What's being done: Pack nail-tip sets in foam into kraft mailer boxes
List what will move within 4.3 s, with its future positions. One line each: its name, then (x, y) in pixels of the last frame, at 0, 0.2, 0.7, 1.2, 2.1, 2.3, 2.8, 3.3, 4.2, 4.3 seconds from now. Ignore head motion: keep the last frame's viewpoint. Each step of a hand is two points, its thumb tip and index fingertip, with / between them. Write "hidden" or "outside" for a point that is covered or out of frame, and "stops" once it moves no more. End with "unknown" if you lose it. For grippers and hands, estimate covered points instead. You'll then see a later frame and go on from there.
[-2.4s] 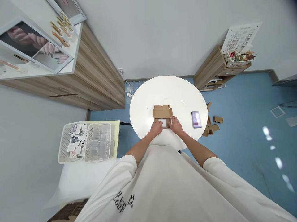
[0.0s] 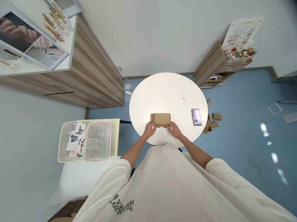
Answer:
left hand: (156, 127)/(156, 124) (155, 126)/(155, 122) (157, 129)/(157, 120) (157, 118)/(156, 113) (155, 114)/(155, 112) (155, 114)/(155, 113) (154, 116)/(154, 113) stops
right hand: (168, 128)/(167, 124) (168, 128)/(167, 124) (169, 128)/(169, 121) (172, 119)/(171, 113) (172, 119)/(171, 113) (171, 118)/(172, 116) (172, 117)/(172, 117) (171, 118)/(171, 118) (171, 117)/(170, 115) (172, 117)/(170, 116)

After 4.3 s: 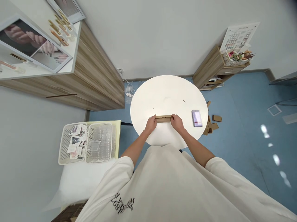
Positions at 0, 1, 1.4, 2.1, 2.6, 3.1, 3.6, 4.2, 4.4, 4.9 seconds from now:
kraft mailer box: (163, 118) (164, 119) (164, 120) (164, 121) (163, 119) (163, 123) (161, 123) (166, 123) (174, 122) (227, 128)
left hand: (156, 120)/(157, 115) (156, 120)/(156, 115) (156, 120)/(157, 115) (158, 123)/(156, 117) (156, 124)/(157, 119) (155, 128)/(157, 123) (157, 127)/(156, 120) (160, 129)/(158, 121) (164, 127)/(162, 119) (196, 129)/(195, 119)
right hand: (172, 118)/(170, 117) (173, 120)/(171, 118) (173, 120)/(171, 118) (172, 121)/(170, 118) (172, 122)/(170, 119) (171, 127)/(169, 126) (170, 125)/(170, 121) (170, 126)/(171, 122) (175, 125)/(175, 121) (210, 129)/(212, 124)

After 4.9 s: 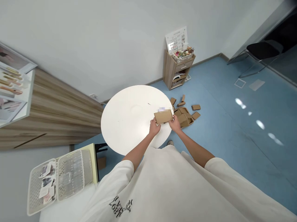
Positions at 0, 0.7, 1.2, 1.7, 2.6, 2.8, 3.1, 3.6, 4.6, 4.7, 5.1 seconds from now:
kraft mailer box: (163, 117) (205, 106) (205, 106) hidden hidden hidden hidden hidden hidden hidden hidden
clear hinged plastic case: hidden hidden hidden hidden hidden hidden hidden hidden (64, 177) (67, 171) (101, 146)
left hand: (159, 125)/(156, 117) (188, 117)/(188, 108) (181, 121)/(182, 116) (163, 127)/(163, 122) (116, 160)/(115, 154) (110, 163)/(109, 158) (99, 174)/(97, 169) (72, 189)/(69, 184) (70, 181)/(62, 179) (73, 175)/(66, 173) (106, 150)/(100, 146)
right hand: (170, 121)/(172, 116) (197, 118)/(197, 113) (190, 122)/(187, 118) (172, 123)/(169, 120) (124, 153)/(121, 151) (118, 154)/(114, 153) (107, 161)/(104, 161) (80, 176)/(76, 176) (71, 175)/(66, 169) (76, 169)/(71, 163) (108, 148)/(105, 142)

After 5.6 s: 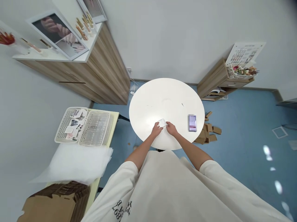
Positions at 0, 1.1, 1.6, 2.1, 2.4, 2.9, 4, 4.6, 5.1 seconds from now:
left hand: (163, 128)/(159, 123) (162, 131)/(161, 125) (162, 132)/(161, 126) (161, 123)/(160, 121) (161, 122)/(161, 122) (161, 122)/(161, 122) (159, 131)/(159, 126) (159, 131)/(158, 127) (142, 129)/(142, 125)
right hand: (168, 126)/(165, 122) (167, 132)/(166, 127) (168, 133)/(167, 127) (168, 125)/(166, 124) (168, 124)/(165, 124) (169, 125)/(166, 125) (168, 131)/(167, 127) (169, 131)/(168, 126) (159, 125)/(157, 122)

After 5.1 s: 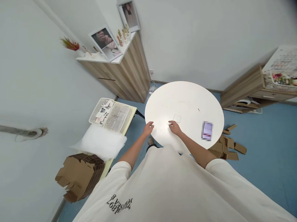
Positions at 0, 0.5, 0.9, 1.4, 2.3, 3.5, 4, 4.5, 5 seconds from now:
card of nail tips: hidden hidden hidden hidden (115, 107) (172, 123) (177, 124) (175, 122) (175, 121)
left hand: (154, 126)/(154, 122) (125, 119)/(126, 116) (109, 114)/(110, 112) (107, 107)/(107, 106) (121, 111)/(122, 110) (169, 124)/(168, 126) (170, 128)/(172, 125) (170, 128)/(172, 125) (171, 121)/(172, 118)
right hand: (170, 125)/(168, 122) (140, 119)/(137, 118) (122, 117)/(120, 117) (118, 114)/(117, 113) (125, 108)/(127, 107) (177, 126)/(176, 126) (180, 128)/(179, 128) (180, 129)/(178, 127) (182, 122)/(181, 120)

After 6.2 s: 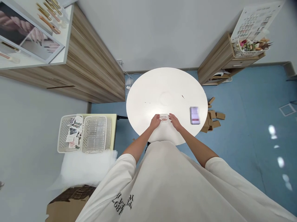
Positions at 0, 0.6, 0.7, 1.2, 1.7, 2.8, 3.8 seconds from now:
clear hinged plastic case: (164, 118) (163, 118) (164, 118) (163, 118) (159, 119) (143, 122) (142, 130)
card of nail tips: (164, 118) (164, 118) (164, 118) (164, 118) (164, 118) (142, 123) (142, 130)
left hand: (160, 120)/(160, 116) (159, 128)/(163, 123) (159, 130)/(163, 124) (159, 132)/(163, 128) (156, 131)/(159, 128) (143, 133)/(146, 127) (126, 166)/(126, 157)
right hand: (170, 115)/(169, 113) (168, 126)/(166, 121) (169, 128)/(166, 121) (168, 129)/(166, 121) (164, 129)/(162, 122) (156, 132)/(156, 125) (137, 157)/(135, 151)

